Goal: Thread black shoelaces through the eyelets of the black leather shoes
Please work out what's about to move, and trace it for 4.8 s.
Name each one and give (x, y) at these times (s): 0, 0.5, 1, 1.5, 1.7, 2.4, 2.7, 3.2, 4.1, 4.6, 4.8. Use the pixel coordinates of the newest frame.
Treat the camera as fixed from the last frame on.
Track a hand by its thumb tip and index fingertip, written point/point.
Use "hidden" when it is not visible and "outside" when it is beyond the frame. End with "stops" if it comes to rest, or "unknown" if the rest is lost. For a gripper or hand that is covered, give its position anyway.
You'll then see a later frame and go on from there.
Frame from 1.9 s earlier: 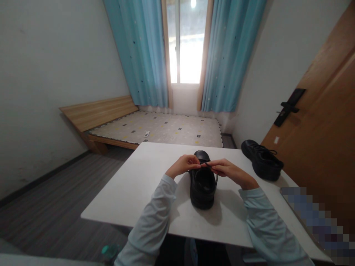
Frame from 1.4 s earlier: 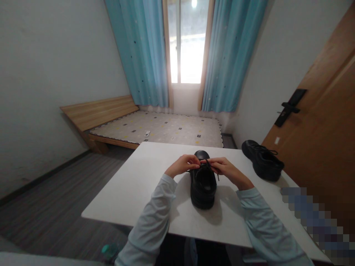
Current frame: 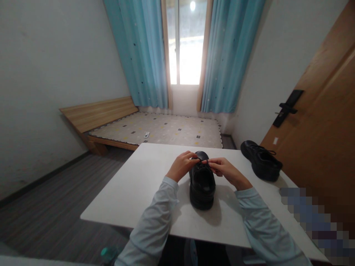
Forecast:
left hand: (197, 162)/(201, 163) (203, 163)/(203, 162) (204, 165)/(203, 164) (204, 165)/(203, 165) (203, 165)/(201, 165) (202, 166)/(202, 166) (201, 166)/(201, 166) (197, 167)/(197, 169) (202, 165)/(197, 169) (201, 167)/(194, 171) (200, 168)/(193, 171)
right hand: (207, 164)/(203, 165) (205, 165)/(202, 168) (204, 166)/(199, 163) (205, 166)/(202, 165) (205, 165)/(203, 164) (205, 166)/(207, 167) (207, 165)/(209, 166) (211, 166)/(214, 169) (208, 164)/(215, 170) (212, 168)/(219, 173) (212, 169)/(219, 173)

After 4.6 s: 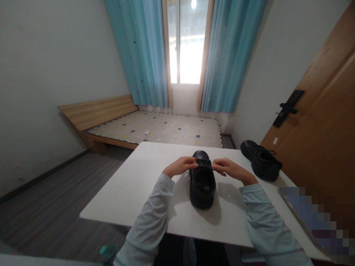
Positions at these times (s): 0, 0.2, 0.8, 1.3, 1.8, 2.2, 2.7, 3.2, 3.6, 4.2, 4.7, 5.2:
black leather shoe: (202, 180) (202, 180) (202, 180) (202, 180) (202, 180) (202, 180) (202, 180) (201, 179) (203, 178) (222, 160) (235, 152) (236, 156)
black shoelace: (204, 165) (204, 165) (204, 167) (205, 166) (233, 145) stops
left hand: (200, 165)/(193, 169) (199, 167)/(192, 170) (198, 169)/(191, 170) (198, 167)/(192, 170) (192, 157)/(192, 159) (190, 161)/(193, 158) (190, 161)/(194, 158) (190, 162)/(193, 157) stops
right hand: (211, 167)/(218, 171) (211, 168)/(218, 172) (212, 171)/(218, 175) (212, 170)/(218, 174) (213, 158)/(214, 163) (220, 151)/(222, 155) (201, 179)/(203, 179) (195, 191)/(197, 190) (200, 187)/(201, 184) (227, 160)/(225, 156) (239, 152)/(241, 151) (239, 160)/(242, 156)

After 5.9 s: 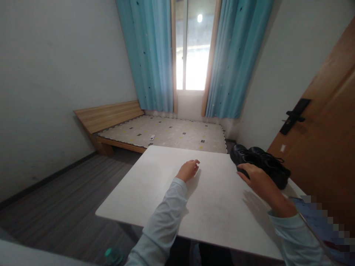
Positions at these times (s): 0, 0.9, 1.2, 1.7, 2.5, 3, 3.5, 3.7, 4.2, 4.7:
black leather shoe: (245, 162) (245, 162) (245, 162) (244, 163) (225, 173) (216, 182) (215, 180) (215, 181) stops
black shoelace: (243, 154) (243, 154) (243, 154) (243, 154) (243, 154) (243, 154) (243, 154) (243, 154) (243, 154) (215, 167)
left hand: (196, 167)/(200, 164) (197, 167)/(200, 167) (197, 167)/(200, 167) (196, 167)/(200, 167) (197, 166)/(200, 165) (198, 165)/(201, 164) (199, 165)/(202, 164) (202, 163)/(204, 162) (208, 165)/(209, 163) (208, 164)/(210, 163)
right hand: (238, 171)/(237, 168) (225, 175)/(222, 175) (246, 166)/(245, 158) (245, 166)/(247, 163) (226, 182)/(226, 178) (213, 194)/(211, 192) (211, 190)/(210, 187) (212, 190)/(211, 187) (210, 191)/(211, 187) (222, 164)/(222, 168)

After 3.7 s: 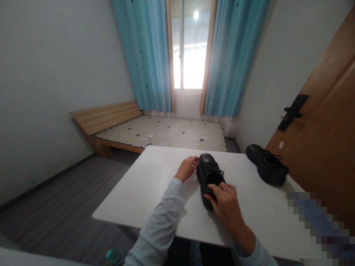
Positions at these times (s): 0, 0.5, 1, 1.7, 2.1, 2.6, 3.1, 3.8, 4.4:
black shoelace: (212, 168) (212, 168) (211, 167) (209, 166) (210, 165) (208, 164) (207, 163) (206, 161) (204, 161)
left hand: (198, 162)/(201, 161) (205, 164)/(205, 162) (204, 164)/(207, 162) (207, 166)/(207, 165) (207, 164)/(206, 164) (203, 159)/(203, 160) (200, 157)/(199, 158) (194, 152)/(193, 154) (187, 149)/(186, 150)
right hand: (208, 190)/(207, 187) (206, 191)/(207, 187) (218, 164)/(218, 167) (209, 177)/(209, 166) (210, 175)/(210, 167) stops

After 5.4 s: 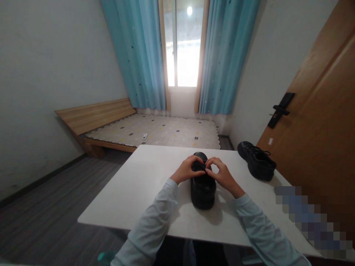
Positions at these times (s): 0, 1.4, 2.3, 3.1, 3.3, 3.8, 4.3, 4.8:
black shoelace: (204, 166) (205, 164) (208, 165) (213, 166) (212, 168) (205, 168) stops
left hand: (205, 173)/(203, 164) (202, 166)/(201, 164) (197, 165)/(198, 162) (201, 162)/(196, 164) (199, 159)/(194, 159) (204, 170)/(204, 167) stops
right hand: (206, 169)/(208, 169) (207, 165)/(210, 165) (221, 157)/(220, 160) (220, 158)/(233, 151) (226, 154)/(233, 151) (206, 172)/(205, 166) stops

